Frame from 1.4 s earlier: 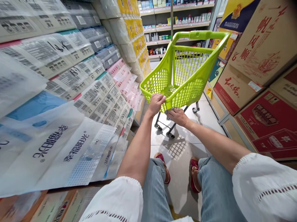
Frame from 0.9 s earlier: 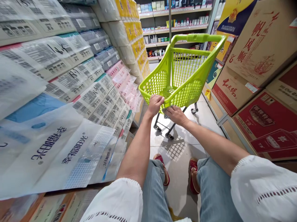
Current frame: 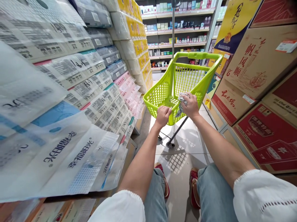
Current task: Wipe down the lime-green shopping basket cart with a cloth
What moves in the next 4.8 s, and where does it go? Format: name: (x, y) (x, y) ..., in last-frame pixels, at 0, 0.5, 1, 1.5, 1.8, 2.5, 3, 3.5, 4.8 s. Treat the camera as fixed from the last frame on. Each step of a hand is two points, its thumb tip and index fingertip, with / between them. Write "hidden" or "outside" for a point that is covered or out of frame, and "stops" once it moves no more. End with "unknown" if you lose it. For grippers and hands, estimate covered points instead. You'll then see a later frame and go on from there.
lime-green shopping cart: (180, 90) (182, 91) (189, 95) (194, 100) (196, 100) (196, 99) (197, 98) (198, 96) (200, 95)
grey-and-white striped cloth: (182, 102) (179, 105) (175, 109) (168, 119) (168, 117) (169, 118) (172, 118) (177, 108) (180, 108)
left hand: (171, 108)/(168, 115) (169, 109)/(166, 116) (163, 107)/(162, 113) (163, 107)/(162, 113) (162, 107)/(163, 111) (161, 106)/(163, 110) (165, 105)/(166, 104) (168, 103)/(169, 106) (174, 108)/(172, 112)
right hand: (181, 102)/(179, 96) (178, 103)/(177, 98) (173, 111)/(172, 101) (168, 123)/(164, 120) (168, 120)/(164, 118) (169, 122)/(165, 120) (172, 121)/(168, 119) (178, 109)/(173, 105) (181, 112)/(177, 109)

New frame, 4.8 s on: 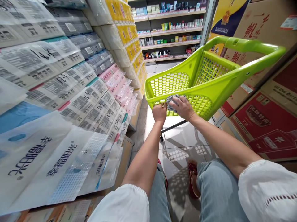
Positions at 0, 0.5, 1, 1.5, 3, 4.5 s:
lime-green shopping cart: (194, 86) (194, 87) (194, 86) (193, 86) (189, 87) (181, 83)
grey-and-white striped cloth: (173, 102) (176, 110) (173, 108) (175, 101) (177, 116) (173, 90)
left hand: (166, 102)/(165, 106) (167, 102)/(166, 106) (165, 101)/(165, 107) (164, 102)/(163, 107) (167, 103)/(167, 104) (159, 93)/(161, 96)
right hand: (175, 107)/(170, 104) (176, 111)/(171, 109) (173, 111)/(169, 109) (176, 103)/(172, 100) (175, 116)/(171, 116) (173, 95)/(170, 86)

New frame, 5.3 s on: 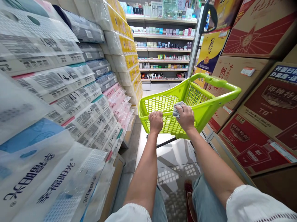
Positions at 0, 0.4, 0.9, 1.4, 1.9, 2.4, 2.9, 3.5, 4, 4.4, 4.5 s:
lime-green shopping cart: (179, 107) (178, 107) (175, 108) (174, 108) (175, 108) (174, 109) stops
grey-and-white striped cloth: (179, 110) (165, 114) (183, 109) (185, 109) (175, 112) (184, 109) (187, 108) (198, 104) (183, 108) (187, 115) (179, 116)
left hand: (162, 113)/(162, 116) (162, 115)/(163, 117) (160, 111)/(161, 114) (169, 111)/(169, 116) (168, 112)/(169, 117) (168, 112)/(168, 116) (163, 111)/(163, 117) (173, 109)/(173, 115) (174, 109)/(174, 114) (170, 112)/(170, 110) (170, 112)/(170, 112)
right hand: (179, 114)/(177, 107) (166, 117)/(164, 111) (181, 116)/(179, 107) (184, 114)/(181, 111) (173, 118)/(170, 114) (180, 115)/(178, 110) (183, 115)/(180, 109) (193, 110)/(191, 104) (181, 113)/(178, 109) (184, 119)/(182, 114) (178, 120)/(176, 116)

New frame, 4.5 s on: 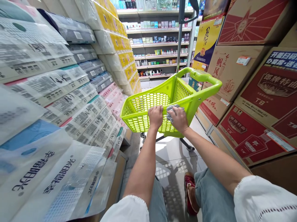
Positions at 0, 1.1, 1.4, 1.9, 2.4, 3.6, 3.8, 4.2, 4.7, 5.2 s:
grey-and-white striped cloth: (172, 112) (184, 108) (168, 113) (181, 113) (171, 116) (166, 120) (167, 130) (168, 117) (170, 129) (174, 113)
left hand: (162, 108)/(163, 107) (163, 106)/(164, 107) (163, 106)/(164, 108) (163, 111)/(163, 108) (163, 120)/(162, 121) (161, 121)/(162, 121) (161, 120)/(161, 120) (161, 120)/(161, 120) (162, 119)/(161, 120) (165, 122)/(164, 121)
right hand: (171, 116)/(169, 112) (182, 110)/(180, 108) (169, 114)/(166, 111) (182, 115)/(179, 110) (172, 120)/(168, 115) (166, 122)/(163, 119) (166, 131)/(164, 130) (169, 117)/(166, 114) (167, 130)/(164, 129) (175, 114)/(172, 110)

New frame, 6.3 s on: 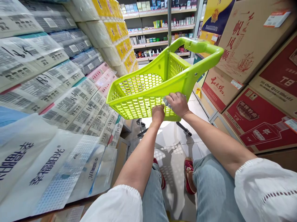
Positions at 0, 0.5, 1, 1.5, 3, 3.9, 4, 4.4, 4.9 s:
lime-green shopping cart: (159, 88) (157, 88) (155, 84) (157, 85) (160, 85) (155, 87) (155, 87) (153, 88) (153, 89)
grey-and-white striped cloth: (168, 101) (170, 115) (178, 84) (178, 101) (184, 96) (215, 55) (219, 52) (203, 62) (202, 65)
left hand: (162, 108)/(164, 108) (161, 109)/(163, 109) (173, 75)/(173, 76) (178, 73)/(175, 81) (177, 74)/(174, 83) (186, 69)/(184, 80) (186, 69)/(184, 81) (183, 71)/(182, 82) (183, 73)/(182, 84)
right hand: (169, 101)/(166, 98) (170, 114)/(167, 114) (181, 82)/(178, 76) (177, 102)/(174, 99) (184, 98)/(182, 93) (210, 60)/(209, 52) (212, 58)/(213, 49) (198, 71)/(197, 62) (195, 76)/(194, 66)

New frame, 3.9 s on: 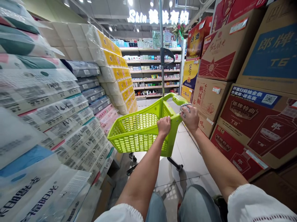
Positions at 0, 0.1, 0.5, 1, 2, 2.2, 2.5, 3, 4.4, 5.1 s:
lime-green shopping cart: (149, 128) (149, 128) (148, 129) (148, 130) (147, 129) (146, 130) (146, 130) (144, 133) (145, 133) (147, 134)
grey-and-white striped cloth: (185, 110) (186, 110) (178, 114) (177, 117) (183, 120) (187, 120) (180, 126) (182, 127) (176, 128) (174, 117)
left hand: (169, 117)/(169, 123) (169, 117)/(170, 123) (167, 118)/(168, 124) (167, 120)/(168, 126) (177, 117)/(177, 123) (176, 118)/(176, 124) (173, 119)/(174, 126) (168, 122)/(169, 131) (165, 125)/(165, 134) (151, 123)/(153, 126)
right hand: (182, 113)/(181, 108) (183, 112)/(183, 107) (176, 119)/(175, 114) (174, 122)/(173, 117) (180, 119)/(180, 114) (185, 112)/(185, 109) (177, 123)/(178, 116) (181, 117)/(180, 113) (174, 126)/(173, 123) (170, 120)/(168, 115)

